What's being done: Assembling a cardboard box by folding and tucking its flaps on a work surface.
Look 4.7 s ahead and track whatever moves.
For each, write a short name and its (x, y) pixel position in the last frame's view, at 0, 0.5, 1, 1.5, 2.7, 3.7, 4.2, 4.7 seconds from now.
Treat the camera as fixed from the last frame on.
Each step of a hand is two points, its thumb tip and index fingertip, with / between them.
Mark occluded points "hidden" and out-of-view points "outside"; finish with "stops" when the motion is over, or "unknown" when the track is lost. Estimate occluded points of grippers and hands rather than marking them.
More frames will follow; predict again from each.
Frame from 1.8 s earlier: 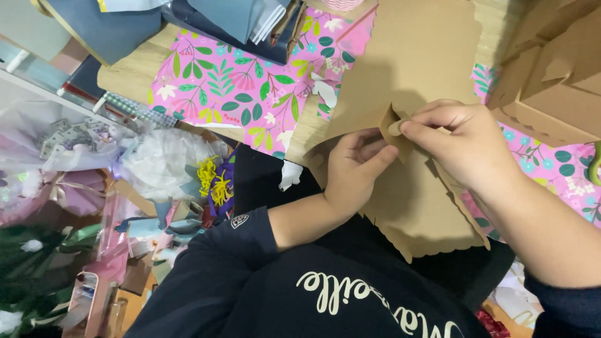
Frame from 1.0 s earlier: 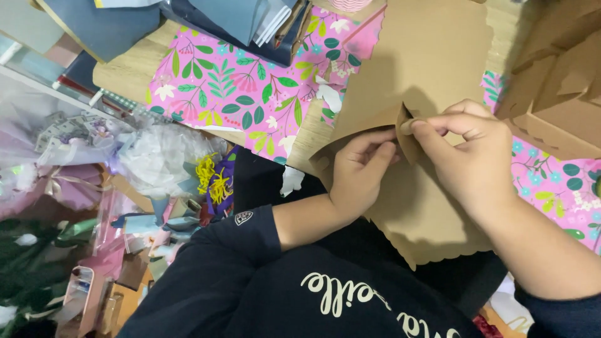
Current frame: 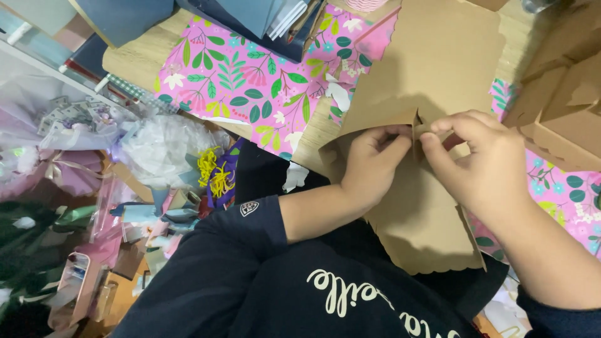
brown scalloped-edge cardboard box: (411, 192) (406, 193) (408, 195) (411, 199) (413, 193) (419, 199) (438, 178) (447, 168)
left hand: (407, 138)/(415, 138) (410, 134)/(407, 128) (411, 132)/(412, 125) (417, 127)/(428, 121) (411, 133)/(424, 107) (375, 115)/(384, 128) (391, 136)/(369, 143) (390, 143)/(371, 144)
right hand: (430, 134)/(435, 137) (424, 143)/(427, 134) (419, 145)/(421, 135) (438, 123)/(442, 136) (430, 120)/(416, 115) (455, 178)/(464, 186) (438, 131)/(429, 145) (404, 121)/(395, 133)

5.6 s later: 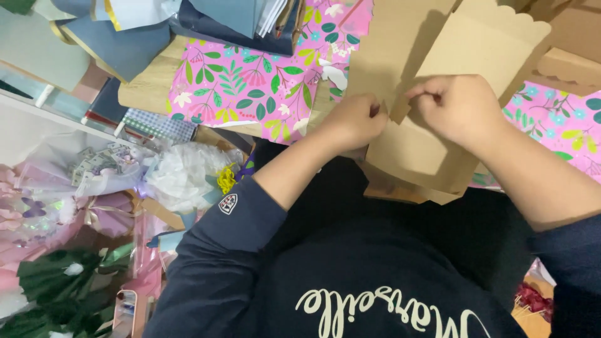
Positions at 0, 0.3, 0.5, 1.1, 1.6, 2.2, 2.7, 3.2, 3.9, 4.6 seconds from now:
brown scalloped-edge cardboard box: (446, 117) (449, 113) (448, 112) (444, 116) (442, 128) (442, 122) (439, 123) (443, 129) (450, 125) (452, 116)
left hand: (383, 111)/(373, 122) (384, 117)/(385, 126) (389, 123)/(379, 132) (382, 131)/(377, 133) (385, 132)/(377, 144) (388, 129)/(380, 145) (391, 130)/(382, 145) (392, 126)/(393, 146) (395, 147)/(405, 137) (384, 125)/(391, 135)
right hand: (427, 97)/(406, 99) (409, 116)/(398, 113) (396, 117)/(401, 122) (401, 123)/(402, 130) (409, 129)/(405, 137) (405, 128)/(397, 136) (399, 131)/(397, 135) (397, 133)/(404, 137) (401, 131)/(398, 136) (431, 148)/(437, 147)

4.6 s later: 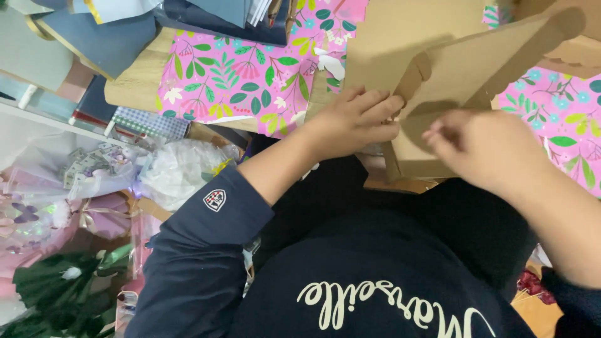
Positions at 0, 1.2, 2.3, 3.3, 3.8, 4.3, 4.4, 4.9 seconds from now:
brown scalloped-edge cardboard box: (451, 103) (406, 116) (395, 134) (382, 131) (391, 139) (389, 135) (391, 134) (387, 153)
left hand: (381, 115)/(389, 125) (438, 131)/(420, 137) (435, 142)/(436, 134) (435, 129)/(424, 126) (436, 130)/(434, 124) (446, 138)/(434, 125) (444, 137)/(433, 123) (466, 165)/(443, 136)
right hand: (430, 136)/(435, 135) (450, 149)/(452, 158) (456, 149)/(458, 160) (445, 144)/(443, 143) stops

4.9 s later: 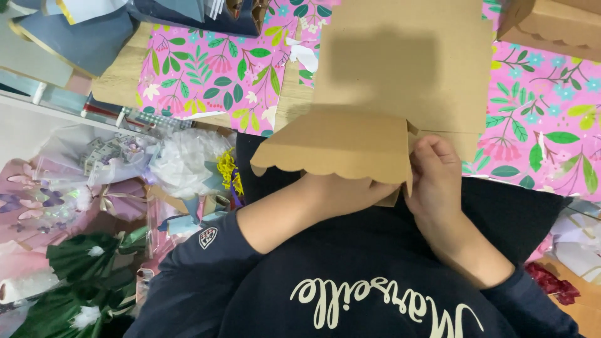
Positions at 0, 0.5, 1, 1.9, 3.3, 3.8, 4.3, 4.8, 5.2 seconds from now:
brown scalloped-edge cardboard box: (352, 155) (350, 153) (349, 147) (367, 84) (359, 93) (344, 86) (344, 84) (365, 93) (365, 93)
left hand: (418, 175)/(405, 140) (415, 176)/(399, 159) (401, 166)/(382, 170) (360, 153)/(359, 134) (358, 136)/(357, 146) (352, 116)/(356, 125) (348, 120)/(344, 139) (350, 130)/(351, 141) (362, 131)/(362, 140)
right hand: (418, 140)/(418, 145) (413, 135)/(413, 139) (412, 136)/(411, 142) (390, 141)/(416, 109) (411, 112)/(419, 115) (402, 95)/(399, 115) (406, 90)/(412, 116) (404, 106)/(416, 129) (419, 107)/(409, 114)

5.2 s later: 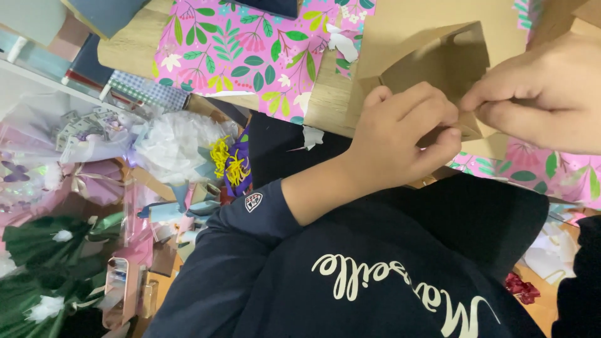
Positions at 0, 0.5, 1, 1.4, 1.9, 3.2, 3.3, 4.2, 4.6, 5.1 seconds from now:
brown scalloped-edge cardboard box: (437, 84) (435, 90) (461, 137) (460, 145) (459, 146) (455, 156) (455, 155) (451, 161) (453, 163) (455, 158)
left hand: (443, 120)/(444, 128) (430, 129)/(424, 138) (430, 132)/(422, 148) (421, 133)/(415, 147) (425, 127)/(418, 147) (430, 140)/(423, 154) (432, 138)/(425, 147) (432, 146)/(417, 158) (441, 168)/(427, 169) (437, 167)/(439, 134)
right hand: (481, 105)/(465, 111) (471, 107)/(470, 128) (464, 116)/(481, 134) (459, 120)/(481, 139) (460, 126)/(448, 140) (457, 140)/(452, 129) (459, 136)/(454, 120) (470, 144)/(457, 134) (461, 152)/(463, 139) (445, 167)/(470, 135)

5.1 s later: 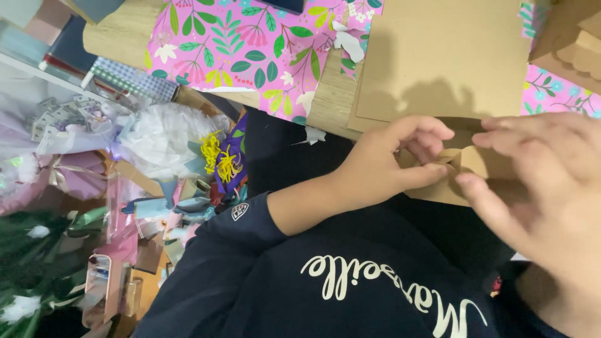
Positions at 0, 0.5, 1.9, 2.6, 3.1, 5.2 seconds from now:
brown scalloped-edge cardboard box: (465, 164) (504, 173) (508, 114) (470, 122) (470, 125) (497, 53)
left hand: (445, 172)/(449, 139) (457, 191)/(470, 170) (497, 119)/(512, 111) (539, 125)/(543, 119) (536, 85)/(539, 86) (468, 41)/(462, 4)
right hand: (455, 173)/(483, 141) (496, 179)/(486, 183) (526, 118)/(515, 131) (542, 163)/(584, 151) (534, 95)/(564, 76) outside/(598, 54)

